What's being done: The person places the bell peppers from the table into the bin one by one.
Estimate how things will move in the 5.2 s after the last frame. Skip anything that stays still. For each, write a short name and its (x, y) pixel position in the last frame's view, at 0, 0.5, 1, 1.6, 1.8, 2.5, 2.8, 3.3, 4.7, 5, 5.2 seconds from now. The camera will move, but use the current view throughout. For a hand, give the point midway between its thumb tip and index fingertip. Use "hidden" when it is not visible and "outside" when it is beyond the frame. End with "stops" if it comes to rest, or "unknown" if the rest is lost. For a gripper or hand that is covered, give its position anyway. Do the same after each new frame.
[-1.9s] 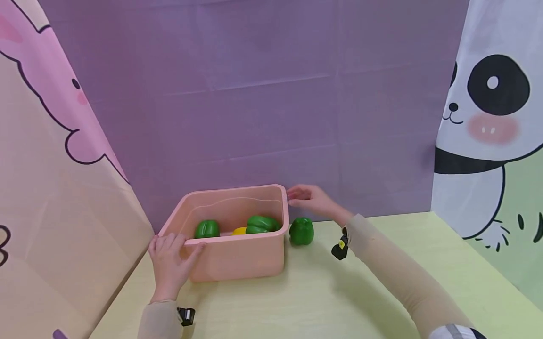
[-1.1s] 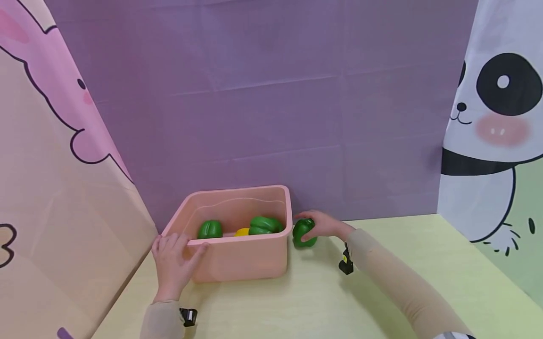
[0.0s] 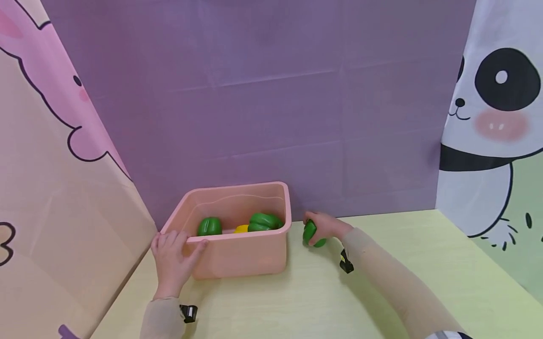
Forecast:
green bell pepper: (313, 234) (318, 235) (324, 232) (330, 230) (330, 228) (328, 223) (328, 219) (324, 216) (325, 215) (323, 210) (321, 205)
right hand: (299, 233) (303, 232) (310, 227) (317, 224) (317, 221) (316, 215) (314, 212) (311, 209) (312, 207) (310, 203) (307, 198)

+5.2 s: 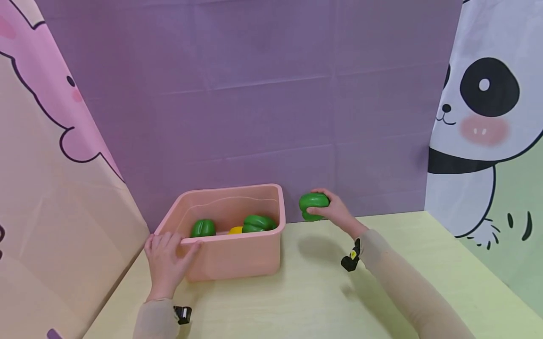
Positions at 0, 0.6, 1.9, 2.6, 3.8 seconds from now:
green bell pepper: (314, 206) (307, 198) (293, 194) (286, 196) (266, 202)
right hand: (301, 200) (294, 191) (282, 187) (274, 188) (255, 195)

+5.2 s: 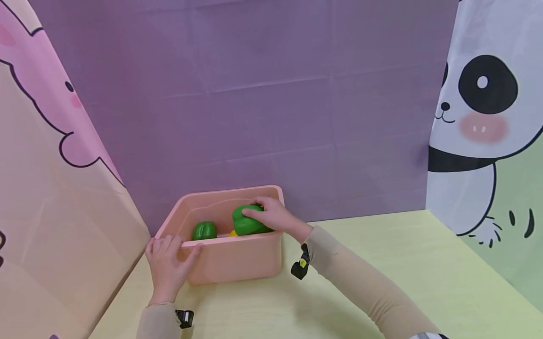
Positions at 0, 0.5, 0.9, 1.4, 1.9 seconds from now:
green bell pepper: (248, 220) (231, 235) stops
right hand: (238, 209) (237, 229) (236, 228) (239, 221) (269, 206)

